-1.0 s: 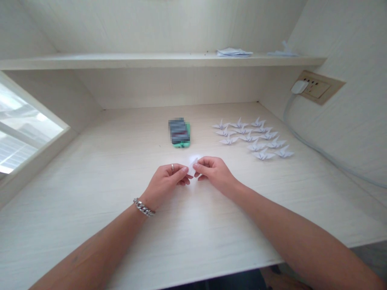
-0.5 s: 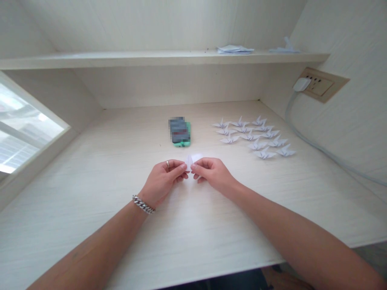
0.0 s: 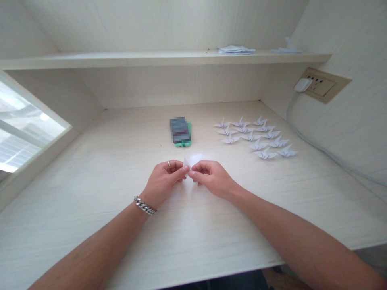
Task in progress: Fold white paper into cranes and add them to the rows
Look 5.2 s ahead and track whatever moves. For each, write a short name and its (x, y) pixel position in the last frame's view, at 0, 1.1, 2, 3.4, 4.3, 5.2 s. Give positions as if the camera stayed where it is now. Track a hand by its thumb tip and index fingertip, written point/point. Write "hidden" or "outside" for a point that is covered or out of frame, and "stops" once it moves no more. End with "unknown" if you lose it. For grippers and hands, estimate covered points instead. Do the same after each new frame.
left hand: (192, 170)/(188, 175) (190, 173)/(190, 164) (187, 165)/(186, 161) (187, 165)/(183, 159) (189, 167)/(187, 167) (188, 167)/(189, 167)
right hand: (190, 174)/(193, 178) (190, 178)/(194, 182) (189, 181)/(193, 186) (189, 179)/(190, 180) (192, 171)/(194, 169) (190, 172)/(190, 168)

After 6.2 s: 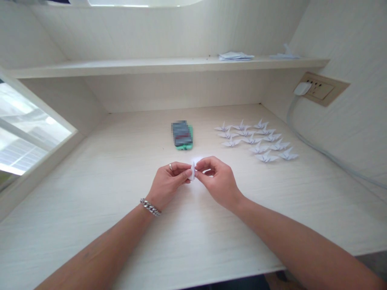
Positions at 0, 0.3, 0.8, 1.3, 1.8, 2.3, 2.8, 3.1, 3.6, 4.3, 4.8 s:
white paper crane: (193, 171) (194, 172) (194, 174) (192, 179) (191, 180) (192, 179) (192, 179) (192, 179) (192, 178) (192, 174) (190, 171)
left hand: (195, 173)/(193, 169) (196, 174)/(194, 172) (195, 172)/(193, 169) (196, 176)/(196, 175) (196, 177)/(196, 176) (195, 176)/(193, 172) (195, 176)/(193, 172) (196, 176)/(193, 172) (195, 177)/(192, 171) (194, 175)/(188, 168) (192, 172)/(185, 166)
right hand: (196, 172)/(197, 168) (195, 174)/(197, 170) (194, 176)/(196, 170) (199, 178)/(196, 177) (197, 178)/(197, 179) (197, 176)/(195, 179) (197, 176)/(195, 178) (197, 176)/(196, 178) (196, 175)/(195, 178) (196, 174)/(193, 177) (197, 174)/(191, 175)

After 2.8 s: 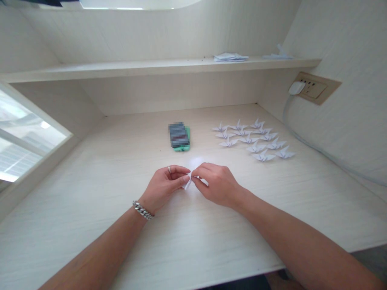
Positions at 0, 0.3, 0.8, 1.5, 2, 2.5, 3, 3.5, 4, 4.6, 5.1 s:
white paper crane: (189, 180) (189, 180) (189, 180) (189, 176) (187, 173) (187, 174) (187, 172) stops
left hand: (192, 178)/(190, 174) (192, 178)/(190, 173) (192, 178)/(189, 173) (190, 176)/(185, 170) (189, 174)/(182, 167) (187, 173)/(180, 164) (187, 173)/(181, 165) (187, 172)/(176, 167) (188, 170)/(176, 166) (190, 171)/(180, 169) (192, 173)/(183, 165)

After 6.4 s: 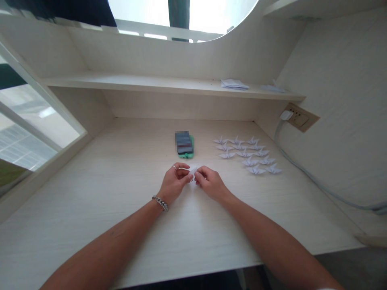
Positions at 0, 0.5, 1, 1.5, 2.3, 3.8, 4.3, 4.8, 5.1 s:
left hand: (194, 176)/(188, 169) (194, 177)/(186, 170) (193, 176)/(185, 170) (193, 173)/(190, 177) (194, 175)/(191, 180) (193, 176)/(189, 180) (192, 174)/(190, 175) (193, 177)/(194, 178) (193, 178)/(190, 176)
right hand: (195, 173)/(196, 179) (195, 174)/(196, 182) (193, 174)/(194, 177) (191, 172)/(194, 177) (191, 181)/(192, 185) (192, 183)/(194, 189) (193, 179)/(194, 184) (196, 172)/(196, 177) (195, 174)/(195, 178)

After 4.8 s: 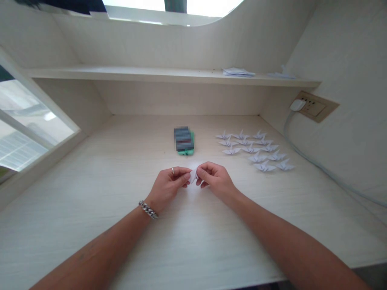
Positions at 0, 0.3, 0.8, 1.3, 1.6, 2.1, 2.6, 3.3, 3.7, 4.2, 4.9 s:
left hand: (193, 175)/(194, 176) (193, 176)/(190, 174) (197, 175)/(192, 181) (191, 172)/(189, 178) (190, 171)/(184, 172) (190, 171)/(185, 170) (193, 177)/(189, 176) (190, 172)/(183, 171) (188, 172)/(182, 169) (194, 176)/(193, 170) (190, 171)/(189, 167)

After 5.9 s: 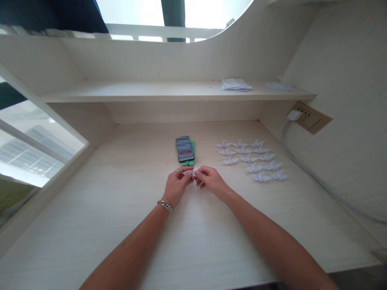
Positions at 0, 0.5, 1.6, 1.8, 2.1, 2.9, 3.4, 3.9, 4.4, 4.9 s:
white paper crane: (194, 174) (194, 175) (195, 174) (196, 174) (197, 174) (195, 175) (194, 174) (195, 174) (193, 166) (195, 166)
left hand: (195, 171)/(193, 169) (194, 176)/(191, 180) (191, 174)/(189, 177) (192, 175)/(189, 175) (197, 180)/(193, 176) (193, 177)/(191, 177) (193, 176)/(189, 172) (192, 171)/(189, 174) (195, 165)/(193, 175) (196, 165)/(192, 176)
right hand: (193, 171)/(196, 177) (200, 171)/(203, 177) (198, 171)/(199, 175) (200, 171)/(199, 174) (199, 172)/(199, 175) (196, 176)/(197, 178) (196, 176)/(198, 180) (198, 173)/(199, 176) (195, 164)/(197, 168) (194, 169)/(198, 173)

